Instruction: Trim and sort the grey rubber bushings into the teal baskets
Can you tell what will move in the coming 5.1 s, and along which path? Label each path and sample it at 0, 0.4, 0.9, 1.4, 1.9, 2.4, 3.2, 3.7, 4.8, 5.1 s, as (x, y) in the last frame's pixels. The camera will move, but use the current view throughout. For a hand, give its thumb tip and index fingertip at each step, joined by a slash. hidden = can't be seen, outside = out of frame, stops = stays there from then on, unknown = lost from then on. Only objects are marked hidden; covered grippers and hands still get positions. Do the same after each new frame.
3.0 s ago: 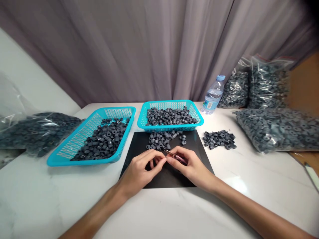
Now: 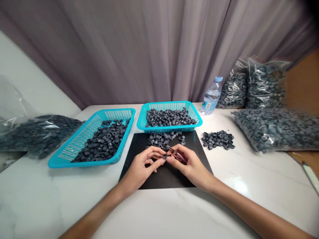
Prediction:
small metal snips with dark red handles: (176, 154) (176, 154) (175, 156) (175, 157) (175, 157) (175, 157) (175, 156) (175, 156) (172, 163) (173, 163)
right hand: (167, 158)/(169, 157) (168, 158)/(169, 157) (168, 157)/(169, 160) (167, 160)/(170, 161) (168, 158)/(169, 160) (169, 158)/(170, 159) (168, 156)/(170, 160) (169, 157)/(170, 161) (167, 165)/(166, 163) (168, 165)/(166, 164)

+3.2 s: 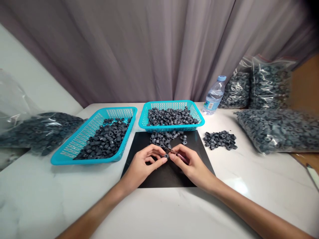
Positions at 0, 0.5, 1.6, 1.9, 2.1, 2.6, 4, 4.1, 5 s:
small metal snips with dark red handles: (177, 155) (176, 155) (173, 161) (174, 162) (174, 162) (174, 161) (177, 155) (177, 155) (182, 153)
right hand: (170, 155)/(171, 159) (170, 156)/(171, 160) (169, 163)/(167, 162) (170, 164)/(167, 163) (169, 163)/(167, 162) (169, 163)/(168, 163) (170, 157)/(172, 159) (169, 156)/(171, 159) (171, 154)/(175, 162)

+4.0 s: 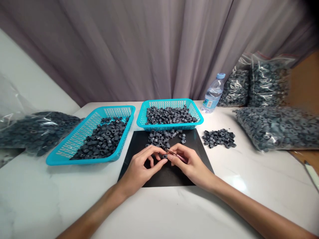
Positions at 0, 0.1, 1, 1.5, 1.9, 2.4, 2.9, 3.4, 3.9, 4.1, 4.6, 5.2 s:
small metal snips with dark red handles: (175, 155) (175, 155) (180, 152) (178, 155) (177, 154) (189, 130) (187, 145) (184, 153) (181, 159) (181, 159) (182, 160) (183, 164)
grey rubber bushing: (165, 157) (165, 157) (166, 155) (166, 157) (165, 157) (175, 126) hidden hidden hidden hidden hidden hidden
grey rubber bushing: hidden hidden hidden hidden hidden hidden (178, 144) (174, 151) (168, 160) (168, 160) (169, 160) (170, 157)
left hand: (165, 160)/(166, 156) (165, 160)/(165, 156) (166, 156)/(167, 157) (165, 154)/(168, 161) (161, 147)/(167, 159) (158, 148)/(163, 160) (156, 155)/(153, 162) (162, 160)/(160, 160) (165, 165)/(169, 161) (167, 164)/(169, 160) (169, 165)/(169, 157) (169, 159)/(170, 157)
right hand: (168, 156)/(170, 159) (168, 155)/(170, 158) (169, 153)/(174, 161) (167, 158)/(167, 158) (168, 157)/(168, 157) (179, 126)/(179, 128) (180, 142)/(183, 143) (177, 153)/(176, 153) (170, 161)/(171, 162) (170, 162)/(173, 163) (173, 161)/(172, 162) (176, 163)/(175, 160)

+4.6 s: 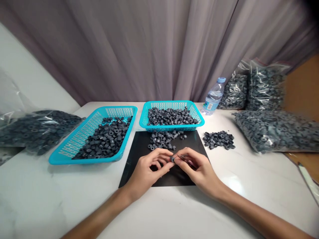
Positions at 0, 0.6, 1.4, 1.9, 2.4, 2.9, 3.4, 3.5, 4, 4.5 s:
grey rubber bushing: (172, 159) (173, 157) (175, 158) (176, 160) (173, 156) (172, 158) (171, 155) (170, 154) (163, 152) (143, 139)
left hand: (173, 164)/(172, 157) (173, 158)/(173, 156) (174, 160)/(175, 161) (175, 162)/(177, 158) (175, 158)/(176, 159) (173, 158)/(174, 157) (172, 156)/(170, 162) (171, 156)/(168, 162) (161, 156)/(160, 151) (143, 143)/(143, 138)
right hand: (177, 160)/(175, 162) (179, 162)/(178, 160) (178, 165)/(175, 155) (178, 166)/(175, 160) (179, 164)/(176, 154) (179, 163)/(173, 158) stops

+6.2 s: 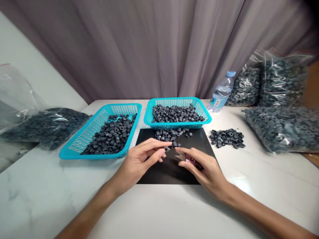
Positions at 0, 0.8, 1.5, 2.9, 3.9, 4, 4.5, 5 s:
grey rubber bushing: (166, 149) (171, 155) (172, 158) (172, 157) stops
left hand: (163, 152)/(173, 146) (168, 155)/(176, 154) (170, 155)/(177, 155) (171, 154)/(177, 154) (175, 159)/(179, 154) (175, 159)/(179, 154) (176, 159)/(179, 156) (174, 159)/(177, 154)
right hand: (182, 163)/(176, 150) (186, 161)/(177, 148) (185, 161)/(178, 146) (186, 160)/(181, 146) stops

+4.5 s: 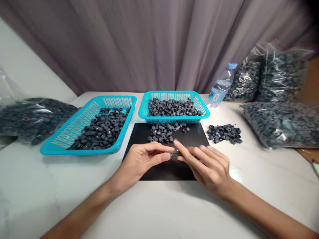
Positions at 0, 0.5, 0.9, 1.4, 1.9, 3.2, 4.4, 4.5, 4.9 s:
grey rubber bushing: (170, 153) (169, 152) (169, 153) (170, 155) (169, 153) (171, 150) (170, 150) (170, 150) (166, 148)
left hand: (171, 156)/(175, 152) (169, 155)/(172, 150) (170, 156)/(173, 150) (170, 156)/(174, 151) (169, 156)/(173, 151) (170, 153)/(173, 154) (174, 153)/(173, 148) (172, 149)/(173, 146) (166, 142)/(175, 144)
right hand: (182, 156)/(177, 140) (183, 157)/(177, 142) (182, 157)/(177, 142) (183, 157)/(177, 143) (187, 151)/(181, 138) (178, 144)/(172, 141) (179, 149)/(177, 148) (180, 148)/(179, 147) (180, 145)/(180, 144)

